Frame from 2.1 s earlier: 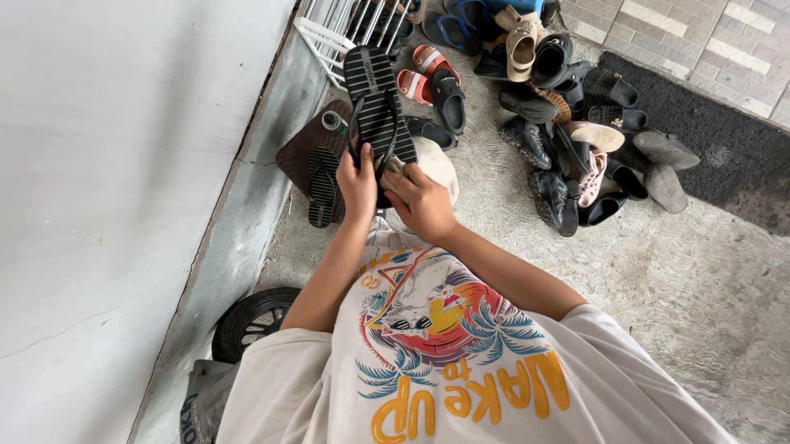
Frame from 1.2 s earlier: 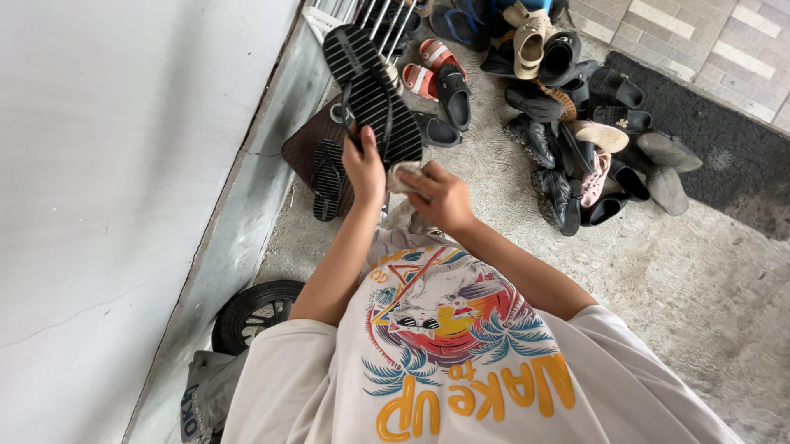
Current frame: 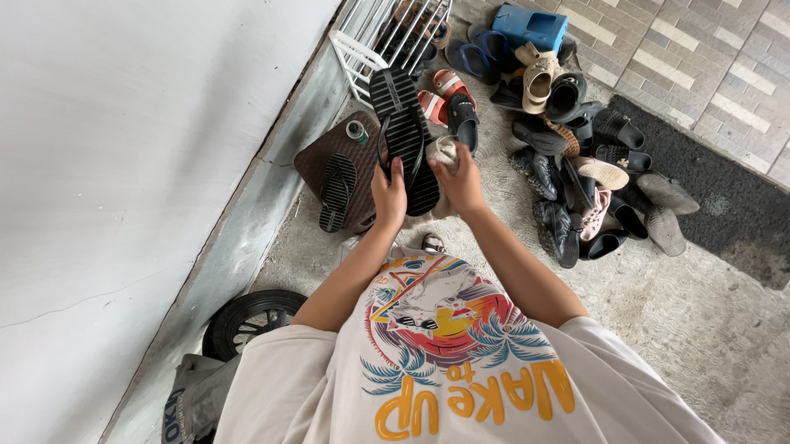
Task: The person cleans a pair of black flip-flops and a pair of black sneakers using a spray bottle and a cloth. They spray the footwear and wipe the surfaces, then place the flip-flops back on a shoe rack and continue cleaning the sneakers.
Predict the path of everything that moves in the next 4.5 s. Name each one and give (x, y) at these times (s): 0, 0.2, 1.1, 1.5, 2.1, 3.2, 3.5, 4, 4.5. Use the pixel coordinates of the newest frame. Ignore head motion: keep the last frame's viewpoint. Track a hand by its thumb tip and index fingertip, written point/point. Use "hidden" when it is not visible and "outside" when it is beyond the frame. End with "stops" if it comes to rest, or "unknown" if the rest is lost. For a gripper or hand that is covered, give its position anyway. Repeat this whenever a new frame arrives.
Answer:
black striped flip-flop: (404, 138) (401, 153) (409, 161) (421, 164) (416, 166) (432, 168) (437, 159) (409, 139) (404, 136)
off-white cleaning cloth: (442, 154) (443, 156) (473, 161) (450, 152) (461, 149) (478, 136) (488, 121) (415, 176) (443, 178)
left hand: (398, 159)/(400, 154) (400, 164)/(362, 141) (393, 162)/(375, 164) (396, 165)/(399, 171) (395, 173)/(400, 180) (409, 171)/(409, 154) (442, 201)/(400, 153) (391, 154)/(406, 153) (379, 152)/(397, 153)
right hand: (432, 163)/(449, 148) (435, 170)/(441, 152) (494, 136)/(491, 138) (441, 171)/(447, 159) (462, 131)/(467, 128) (480, 121)/(488, 120) (485, 119)/(491, 115) (417, 192)/(417, 173) (417, 209)/(409, 189)

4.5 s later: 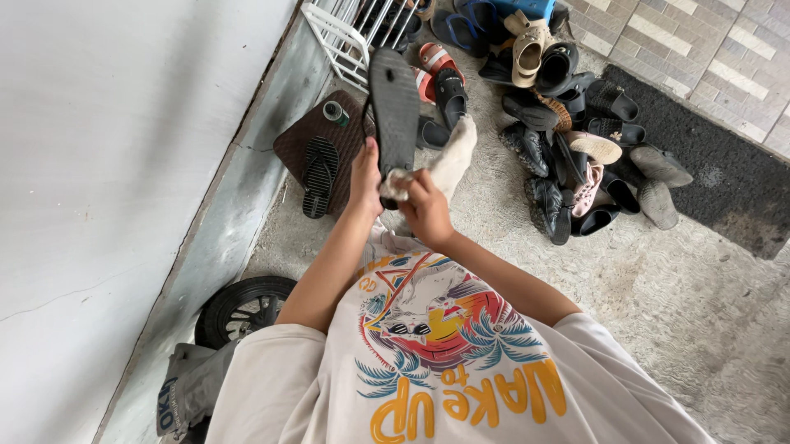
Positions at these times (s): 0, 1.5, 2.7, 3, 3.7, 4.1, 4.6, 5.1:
black striped flip-flop: (394, 121) (357, 145) (368, 136) stops
black striped flip-flop: (318, 178) (318, 178) (391, 138) (423, 131) (431, 117) (428, 144) (429, 121) (426, 143)
off-white cleaning cloth: (434, 166) (381, 185) (418, 149) (441, 153) (426, 143) (479, 110) (428, 146) (464, 119)
left hand: (367, 138)/(386, 139) (350, 164)/(341, 160) (405, 176)/(364, 150) (399, 160)/(392, 137) (404, 145)/(398, 121) (405, 156)/(405, 129) (403, 145)/(399, 121) (407, 157)/(410, 128)
right hand: (407, 199)/(399, 178) (391, 174)/(399, 174) (416, 156)/(418, 141) (444, 141)/(444, 130) (425, 160)/(430, 150) (477, 105)/(486, 96) (428, 158)/(431, 146) (461, 127)/(465, 113)

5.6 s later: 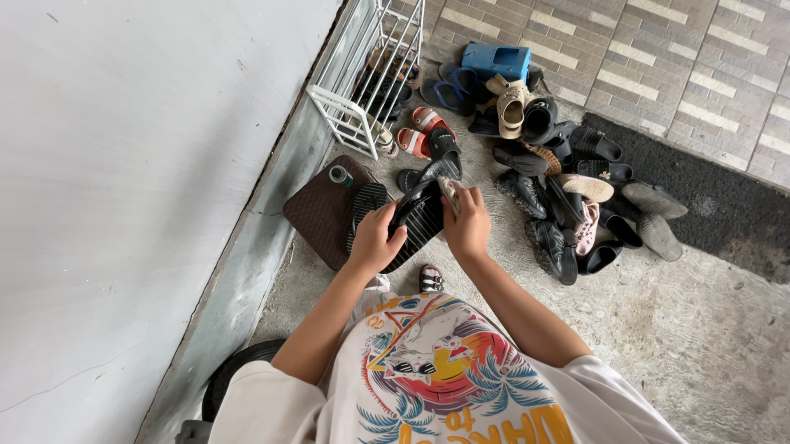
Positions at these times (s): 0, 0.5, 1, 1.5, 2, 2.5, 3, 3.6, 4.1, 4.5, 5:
black striped flip-flop: (421, 210) (423, 203) (427, 205) (434, 204) (425, 218) (419, 220) (428, 203) (428, 198) (424, 203) (411, 175) (423, 201)
off-white cleaning cloth: (449, 194) (444, 224) (472, 197) (473, 171) (442, 194) (425, 198) (460, 180) (460, 196) (440, 195) (449, 223) (463, 205)
left hand: (402, 228)/(401, 202) (400, 225)/(398, 200) (404, 226)/(411, 193) (407, 229)/(428, 220) (405, 234)/(424, 227) (399, 239)/(422, 229) (406, 228)/(426, 214) (424, 237)/(402, 185) (397, 204)/(396, 187) (383, 188)/(382, 178) (424, 222)/(408, 197)
right hand: (445, 201)/(453, 188) (447, 207)/(448, 195) (470, 179)/(482, 179) (477, 181)/(470, 164) (452, 191)/(434, 194) (435, 203)/(420, 201) (456, 189)/(461, 171) (461, 177)/(462, 171) (430, 208)/(428, 195) (416, 241)/(412, 231) (447, 207)/(452, 194)

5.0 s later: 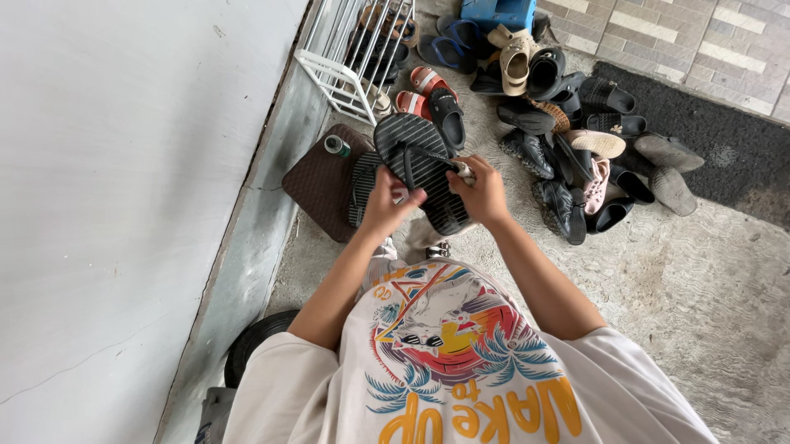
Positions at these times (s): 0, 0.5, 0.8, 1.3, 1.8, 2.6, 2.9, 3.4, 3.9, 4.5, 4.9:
black striped flip-flop: (421, 170) (415, 180) (417, 165) (424, 162) (412, 164) (425, 158) (416, 161) (417, 162) (416, 162) (424, 181) (425, 195)
off-white cleaning cloth: (463, 173) (493, 198) (467, 190) (426, 185) (437, 167) (428, 162) (446, 174) (422, 165) (475, 169) (472, 183) (473, 174)
left hand: (422, 192)/(405, 167) (390, 175)/(378, 180) (389, 173)/(386, 170) (395, 173)/(392, 172) (385, 179)/(384, 177) (392, 174)/(390, 166) (380, 175)/(382, 171) (384, 179)/(386, 174) (373, 177)/(377, 172) (415, 181)/(400, 159) (413, 176)/(402, 181)
right hand: (446, 176)/(451, 161) (485, 152)/(490, 135) (477, 179)/(475, 151) (436, 199)/(425, 183) (455, 170)/(442, 153) (437, 185)/(425, 182) (447, 184)/(426, 182) (436, 188)/(415, 185) (477, 159)/(478, 139) (469, 148)/(474, 144) (481, 147)/(478, 145)

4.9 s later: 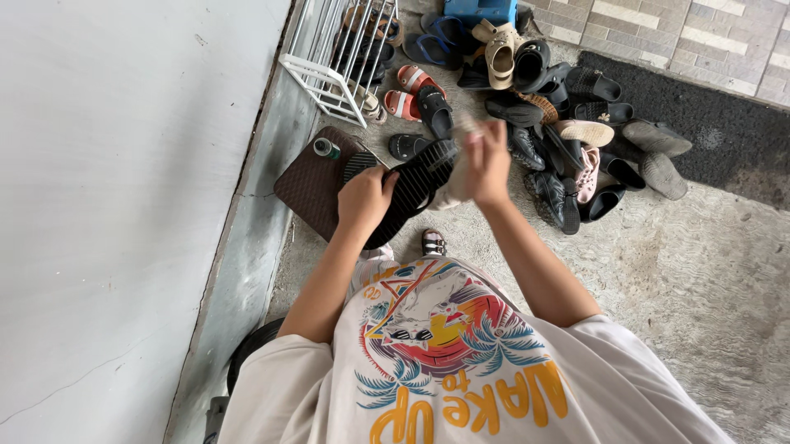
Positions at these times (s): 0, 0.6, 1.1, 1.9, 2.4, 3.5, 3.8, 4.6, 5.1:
black striped flip-flop: (410, 191) (417, 197) (409, 198) (416, 188) (397, 183) (413, 168) (398, 152) (412, 201) (410, 179)
off-white cleaning cloth: (457, 166) (439, 133) (418, 148) (456, 183) (428, 176) (443, 138) (423, 150) (430, 178) (461, 124)
left hand: (397, 173)/(386, 179) (414, 187)/(406, 179) (404, 182)/(395, 179) (396, 181)/(392, 178) (376, 173)/(374, 175) (389, 167)/(389, 172) (371, 151)/(372, 158) (408, 207)/(399, 174) (415, 178)/(404, 164)
right hand: (462, 139)/(459, 137) (445, 125)/(441, 133) (418, 150)/(416, 144) (473, 112)/(482, 119) (435, 164)/(432, 154) (450, 131)/(454, 127) (412, 175)/(419, 157) (430, 187)/(430, 171) (456, 143)/(459, 131)

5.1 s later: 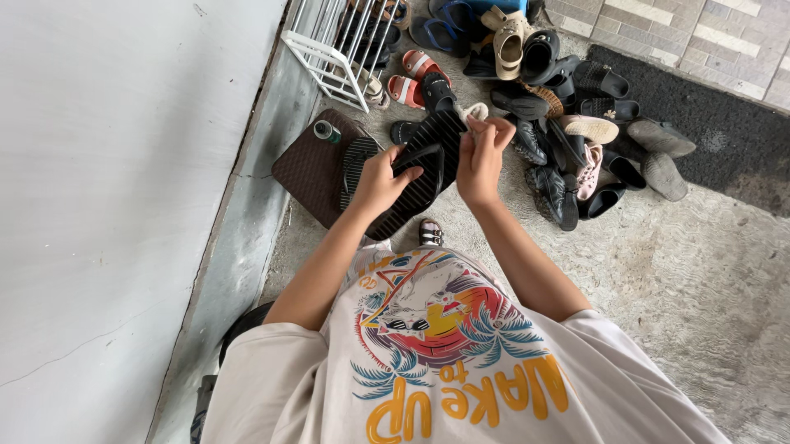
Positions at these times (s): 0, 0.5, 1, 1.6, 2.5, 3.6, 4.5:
black striped flip-flop: (417, 170) (412, 157) (420, 181) (415, 168) (405, 152) (346, 180) (357, 181)
off-white cleaning cloth: (473, 117) (445, 181) (444, 126) (442, 146) (403, 184) (403, 156) (409, 171)
left hand: (423, 170)/(412, 155) (392, 138)/(394, 129) (419, 158)/(414, 143) (404, 151)/(401, 143) (383, 148)/(384, 140) (338, 180)/(331, 176) (353, 185)/(331, 179)
right hand: (466, 137)/(470, 125) (454, 170)/(459, 151) (456, 136)/(452, 126) (446, 149)/(443, 139) (420, 184)/(408, 174) (416, 163)/(420, 152) (408, 176)/(412, 167)

